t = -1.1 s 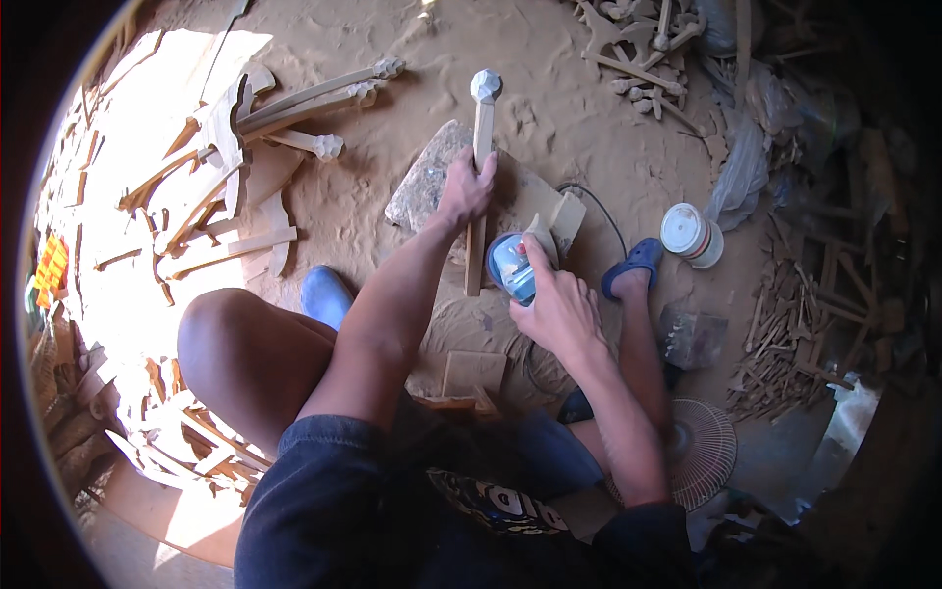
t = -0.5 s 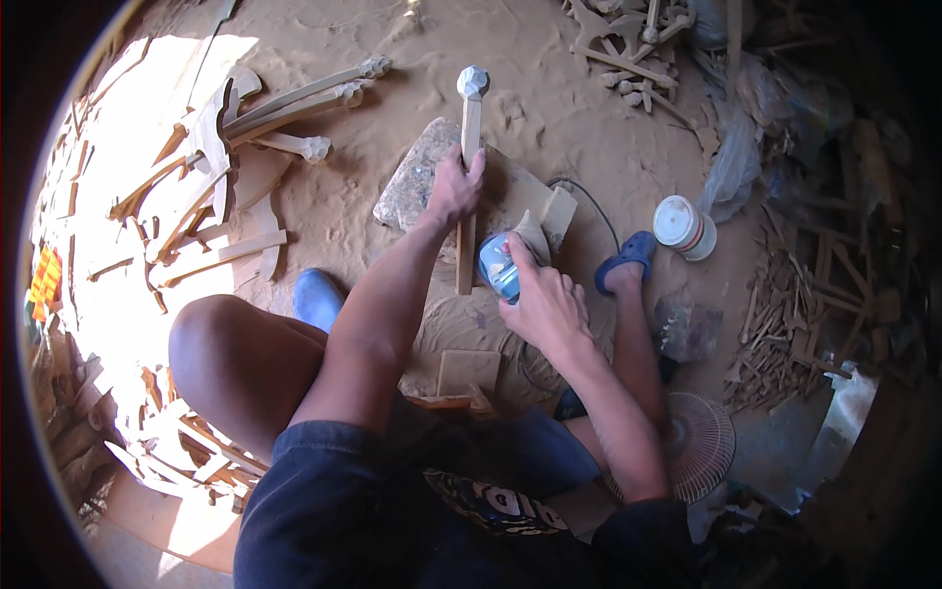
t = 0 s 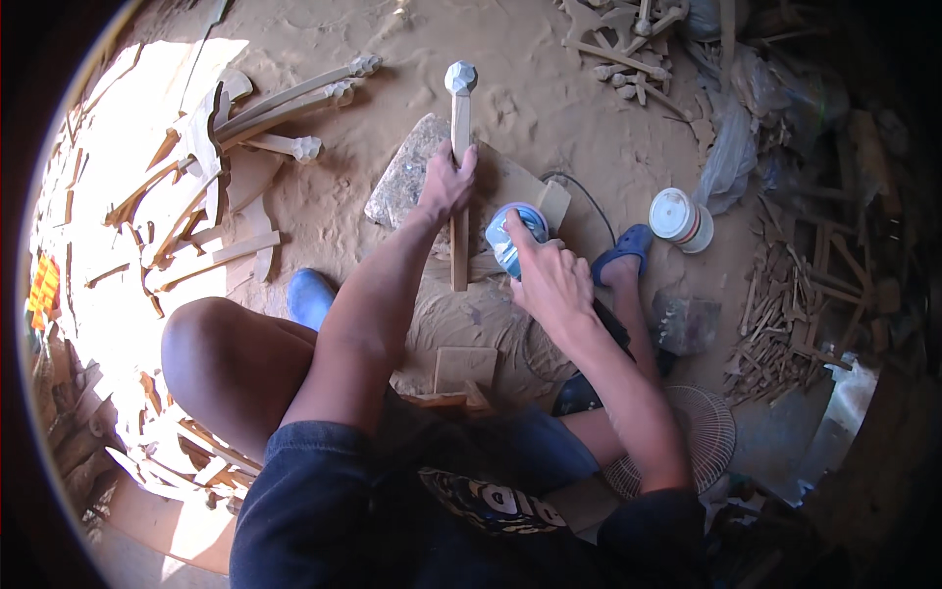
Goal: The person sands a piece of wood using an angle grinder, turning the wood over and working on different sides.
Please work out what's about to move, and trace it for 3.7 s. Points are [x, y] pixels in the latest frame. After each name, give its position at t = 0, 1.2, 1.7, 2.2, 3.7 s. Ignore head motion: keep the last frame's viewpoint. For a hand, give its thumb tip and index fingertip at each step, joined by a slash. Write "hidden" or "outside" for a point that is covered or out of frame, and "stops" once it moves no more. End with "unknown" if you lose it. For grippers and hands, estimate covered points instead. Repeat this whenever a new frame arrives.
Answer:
wooden axe with faceted knob handle: [461, 183] [460, 183] [456, 181] [454, 179] outside
angle grinder with sanding disc: [553, 277] [528, 297] [553, 284] [558, 263] [639, 362]
left hand: [477, 149]/[463, 156] [476, 147]/[461, 155] [474, 147]/[460, 159] [469, 147]/[459, 155] outside
right hand: [519, 282]/[517, 214] [505, 299]/[514, 232] [520, 291]/[520, 222] [532, 262]/[512, 202] [668, 367]/[649, 343]

